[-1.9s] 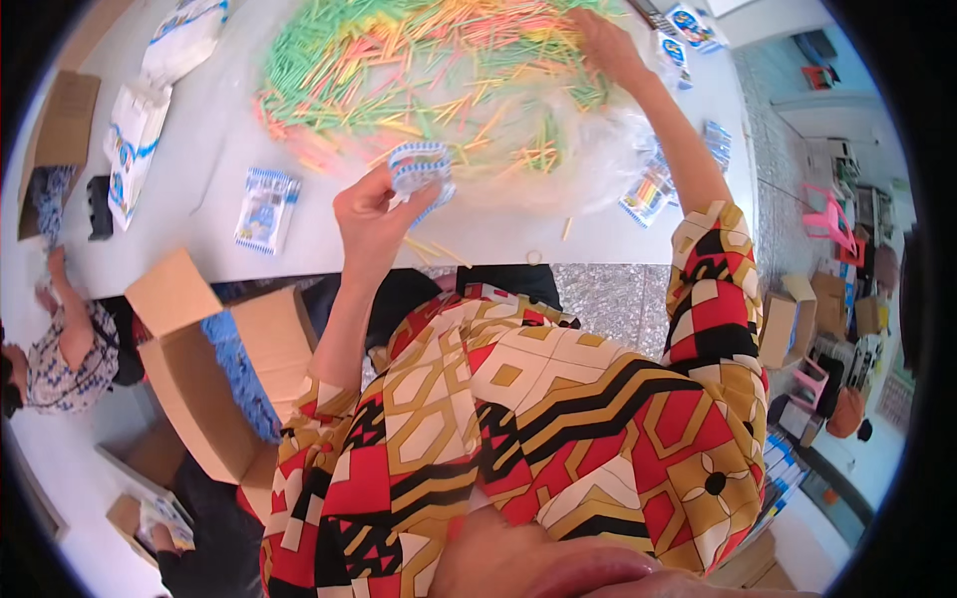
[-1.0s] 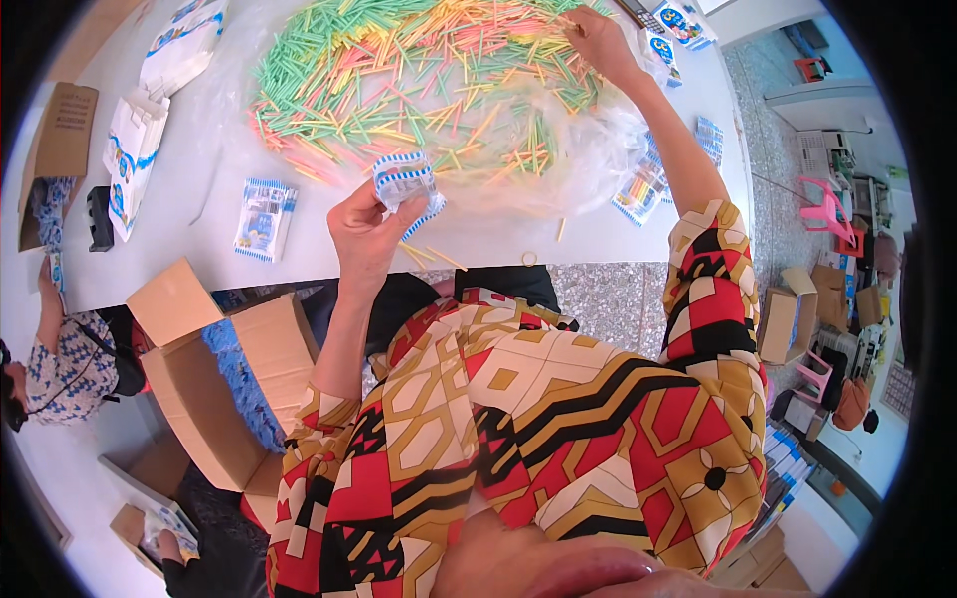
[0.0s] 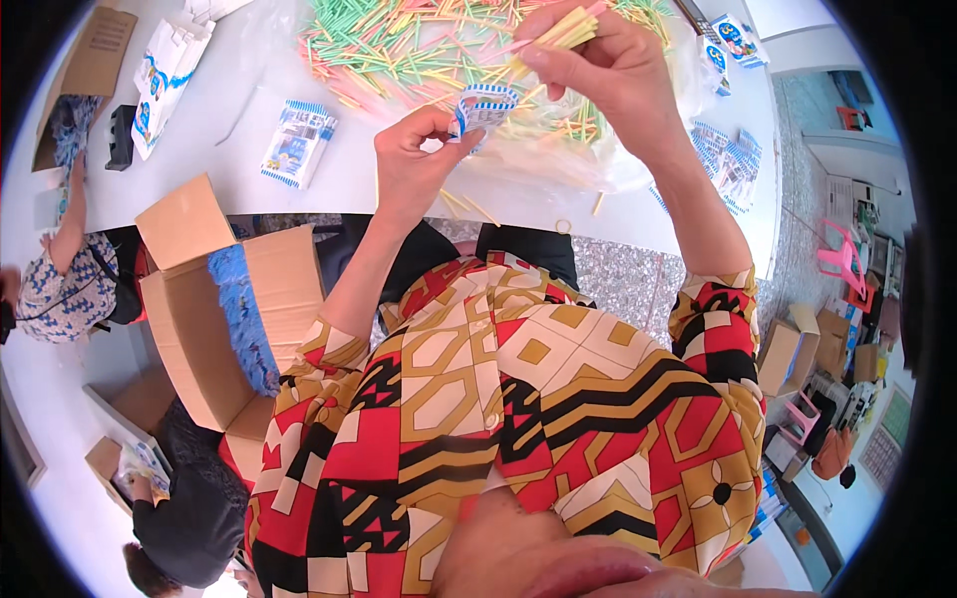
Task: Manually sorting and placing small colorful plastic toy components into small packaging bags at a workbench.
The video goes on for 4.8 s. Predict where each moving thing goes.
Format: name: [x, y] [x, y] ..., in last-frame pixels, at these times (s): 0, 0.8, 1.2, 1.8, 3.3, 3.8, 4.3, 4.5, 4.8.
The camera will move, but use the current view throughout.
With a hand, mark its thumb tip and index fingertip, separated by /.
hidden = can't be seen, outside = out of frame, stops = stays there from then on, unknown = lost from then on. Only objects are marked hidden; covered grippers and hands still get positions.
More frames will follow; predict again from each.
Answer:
small blue-and-white packaging bag: [484, 111] [477, 60] [481, 59] [470, 52] [656, 128] stops
bunch of mostly yellow plastic sticks: [553, 39] [481, 57] [484, 57] [470, 70] hidden hidden hidden hidden hidden
few yellow and green plastic sticks: [464, 206] [464, 206] [464, 206] [464, 206] [464, 206] [464, 206] [439, 157] [431, 147] [421, 133]
left hand: [474, 138]/[462, 137] [468, 89]/[455, 91] [463, 86]/[449, 85] [460, 71]/[469, 67] [386, 176]/[368, 157] [433, 182]/[385, 151] [435, 176]/[413, 156] [433, 163]/[418, 147] [422, 138]/[411, 115]
right hand: [530, 47]/[529, 36] [497, 32]/[474, 26] outside [524, 31]/[494, 20] [722, 169]/[728, 167] [703, 150]/[712, 135] [475, 179]/[476, 163] [458, 165]/[459, 153] [437, 140]/[439, 132]

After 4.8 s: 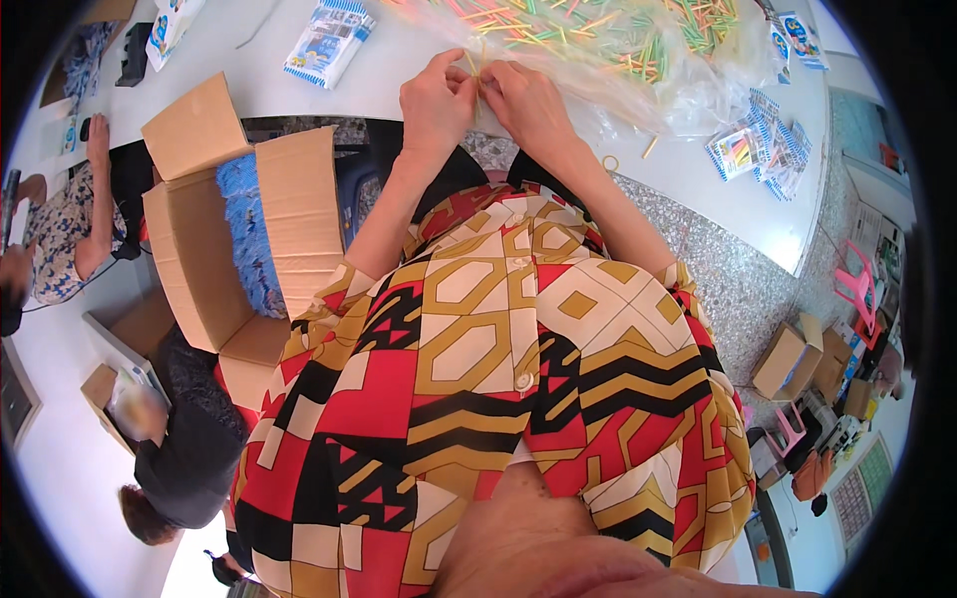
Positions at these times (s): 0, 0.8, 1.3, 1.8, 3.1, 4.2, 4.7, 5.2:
single yellow plastic stick: [649, 147] [649, 147] [649, 147] [649, 147] [644, 133] [581, 64] hidden hidden
left hand: [469, 81]/[462, 55] [451, 58]/[453, 37] [473, 49]/[483, 37] [457, 70]/[452, 62] [533, 126]/[539, 116] [535, 128]/[538, 120] [534, 131]/[532, 127] [469, 58]/[461, 46]
right hand: [486, 86]/[490, 79] [475, 87]/[478, 69] [495, 86]/[487, 64] [513, 80]/[500, 66] [644, 151]/[637, 140] [578, 86]/[572, 61] [596, 46]/[591, 28] [467, 12]/outside

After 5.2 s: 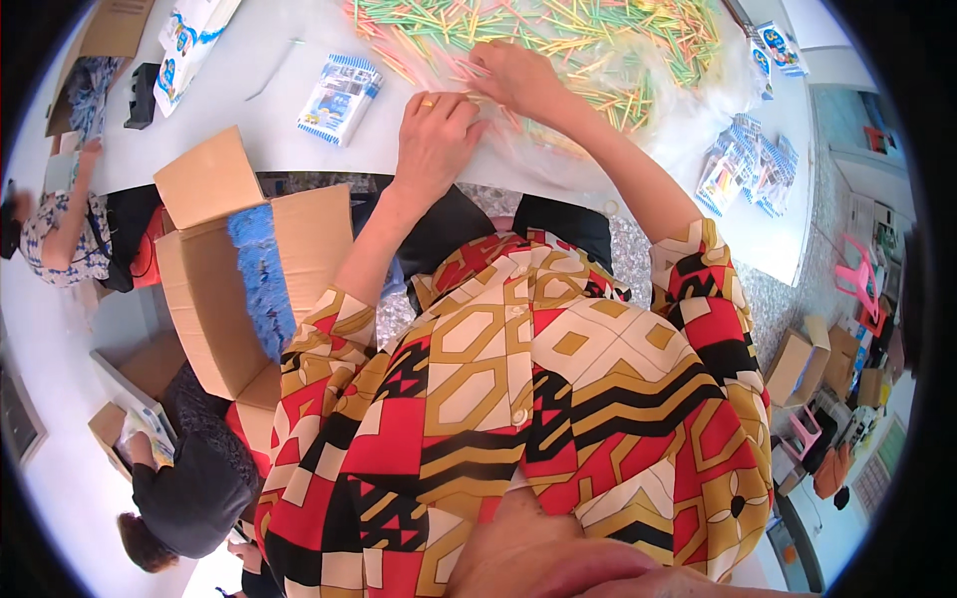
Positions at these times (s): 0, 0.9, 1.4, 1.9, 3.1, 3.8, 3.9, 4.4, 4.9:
small blue-and-white packaging bag: hidden hidden hidden hidden [350, 90] [409, 114] [417, 108] [465, 126] [475, 116]
left hand: [479, 126]/[471, 114] [468, 131]/[463, 121] [366, 105]/[307, 82] [367, 100]/[317, 82] [366, 111]/[316, 90] [408, 99]/[436, 98] [417, 96]/[447, 94] [462, 99]/[492, 96] [461, 105]/[461, 88]
right hand: [475, 77]/[480, 63] [499, 29]/[500, 15] [503, 76]/[493, 57] [502, 86]/[493, 69] [365, 77]/[360, 56] [402, 85]/[400, 77] [421, 74]/[426, 68] [462, 87]/[461, 79] [485, 82]/[496, 76]

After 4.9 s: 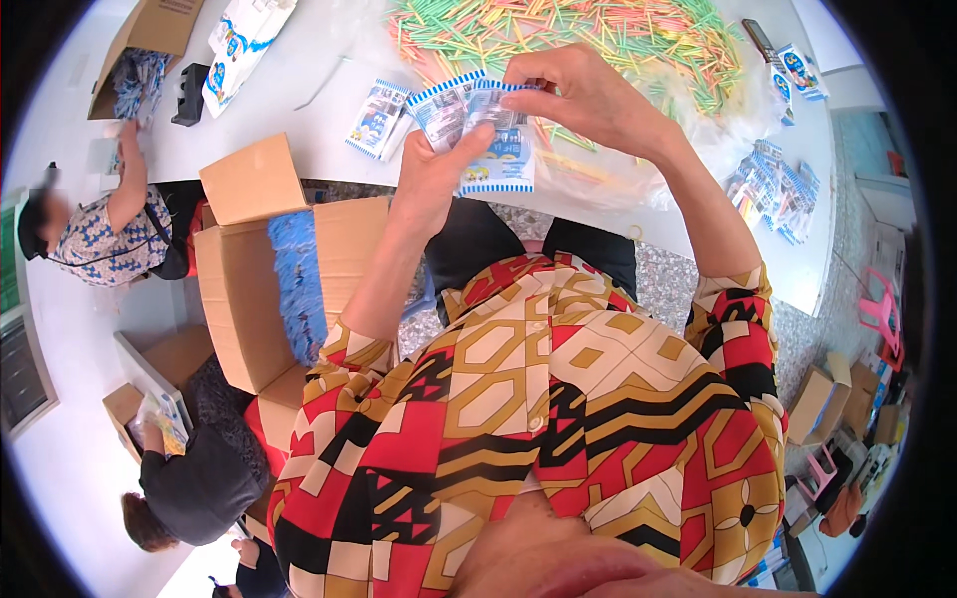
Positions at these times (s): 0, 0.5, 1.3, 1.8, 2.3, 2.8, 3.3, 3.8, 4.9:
small blue-and-white packaging bag: [499, 138] [499, 127] [536, 159] [551, 166] [522, 129] [495, 123] [506, 125] [529, 116] [576, 102]
small blue-and-white packaging bag: [446, 112] [454, 122] [483, 150] [517, 165] [487, 137] [470, 136] [473, 137] [487, 125] [536, 109]
bunch of pink and yellow plastic sticks: hidden hidden hidden hidden hidden hidden hidden [627, 55] [605, 50]
left hand: [487, 126]/[488, 112] [498, 144]/[489, 118] [526, 173]/[518, 151] [547, 187]/[549, 176] [521, 154]/[517, 141] [504, 148]/[497, 138] [504, 150]/[497, 140] [517, 139]/[509, 130] [563, 126]/[557, 112]
right hand: [509, 106]/[520, 101] [518, 112]/[509, 87] [544, 148]/[543, 136] [570, 160]/[564, 149] [562, 68]/[555, 64] [560, 68]/[561, 50] [561, 51]/[557, 43] [611, 60]/[621, 62] [585, 78]/[581, 69]

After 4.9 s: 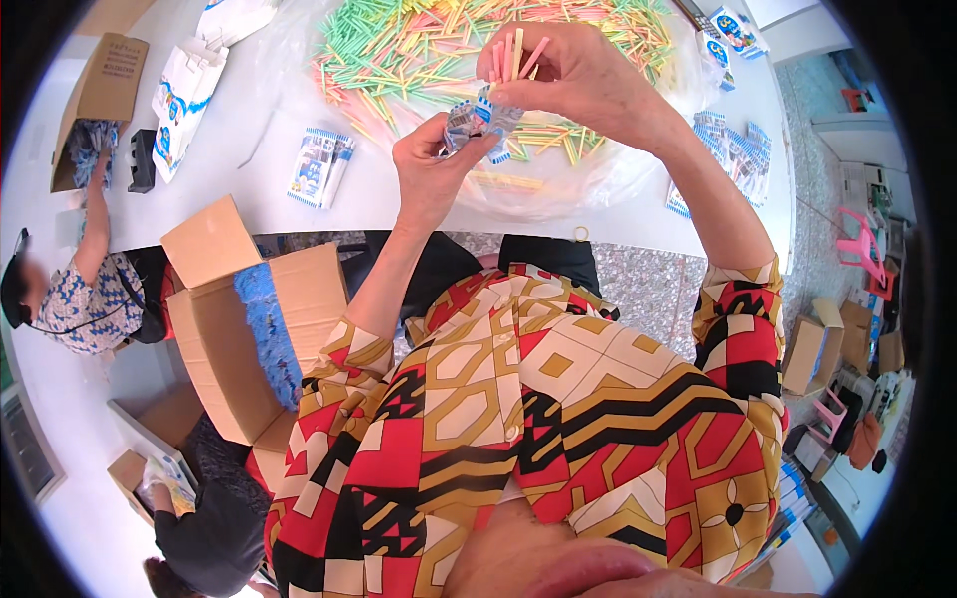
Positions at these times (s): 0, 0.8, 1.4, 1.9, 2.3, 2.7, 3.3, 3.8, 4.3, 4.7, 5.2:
small blue-and-white packaging bag: [487, 120] [499, 118] [767, 174] [694, 180] [697, 173] stops
small blue-and-white packaging bag: [461, 129] [451, 114] [448, 126] [464, 129] [480, 144] [487, 153] [497, 169] [490, 156] [499, 145] [489, 153] [481, 153]
bunch of pink and yellow plastic sticks: [513, 60] [505, 76] [726, 158] [684, 179] hidden hidden hidden hidden hidden hidden hidden
left hand: [490, 140]/[482, 128] [488, 130]/[484, 108] [455, 112]/[465, 102] [476, 125]/[477, 110] [493, 143]/[492, 139] [496, 166]/[486, 165] [501, 191]/[497, 178] [491, 168]/[489, 153] [497, 153]/[491, 131] [494, 156]/[488, 133] [487, 156]/[482, 133]
right hand: [496, 92]/[492, 84] [533, 79]/[516, 63] [750, 152]/[749, 140] [706, 164]/[714, 157] [685, 135]/[692, 113] [522, 161]/[510, 144] [515, 162]/[500, 152] [532, 113]/[523, 102] [613, 16]/[598, 7] [608, 22]/[591, 9] [610, 7]/[605, 4]

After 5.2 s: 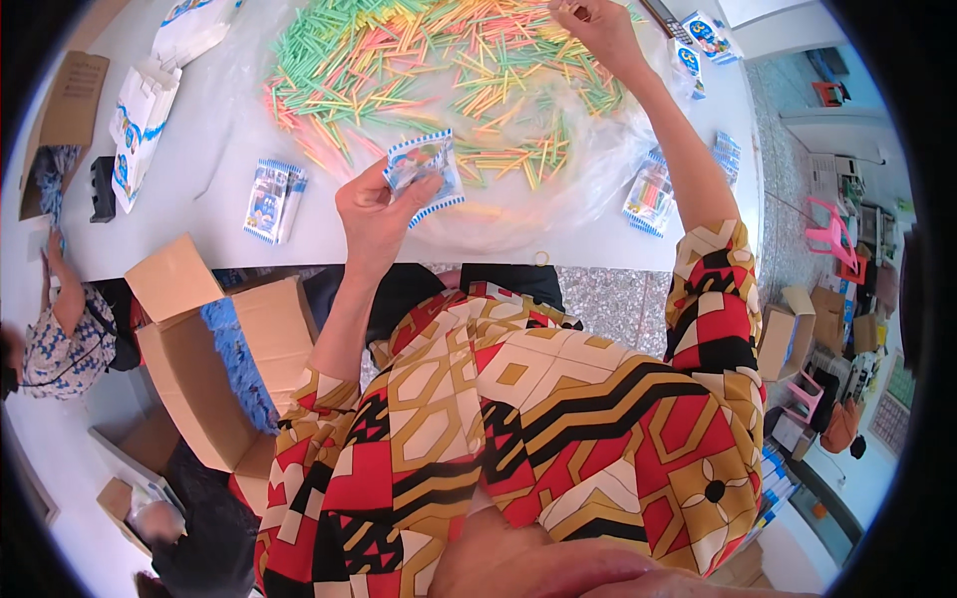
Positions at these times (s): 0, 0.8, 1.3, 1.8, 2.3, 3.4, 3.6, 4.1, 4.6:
small blue-and-white packaging bag: [425, 175] [431, 171] [437, 175] [437, 162] [448, 153] [628, 186] stops
bunch of mostly yellow plastic sticks: [570, 10] [467, 103] [466, 116] [449, 111] [455, 162] [624, 184] hidden hidden hidden
left hand: [430, 182]/[424, 158] [436, 175]/[426, 180] [441, 181]/[429, 184] [440, 177]/[440, 157] [425, 162]/[445, 149] [316, 185]/[320, 170] [265, 195]/[252, 183] [289, 190]/[250, 183] [270, 184]/[244, 181]
right hand: [560, 16]/[555, 12] [452, 114]/[441, 108] [447, 128]/[439, 127] [451, 123]/[424, 96] [491, 136]/[485, 124] [659, 177]/[670, 164] [635, 193]/[638, 176] [644, 190]/[646, 175] [639, 177]/[636, 165]

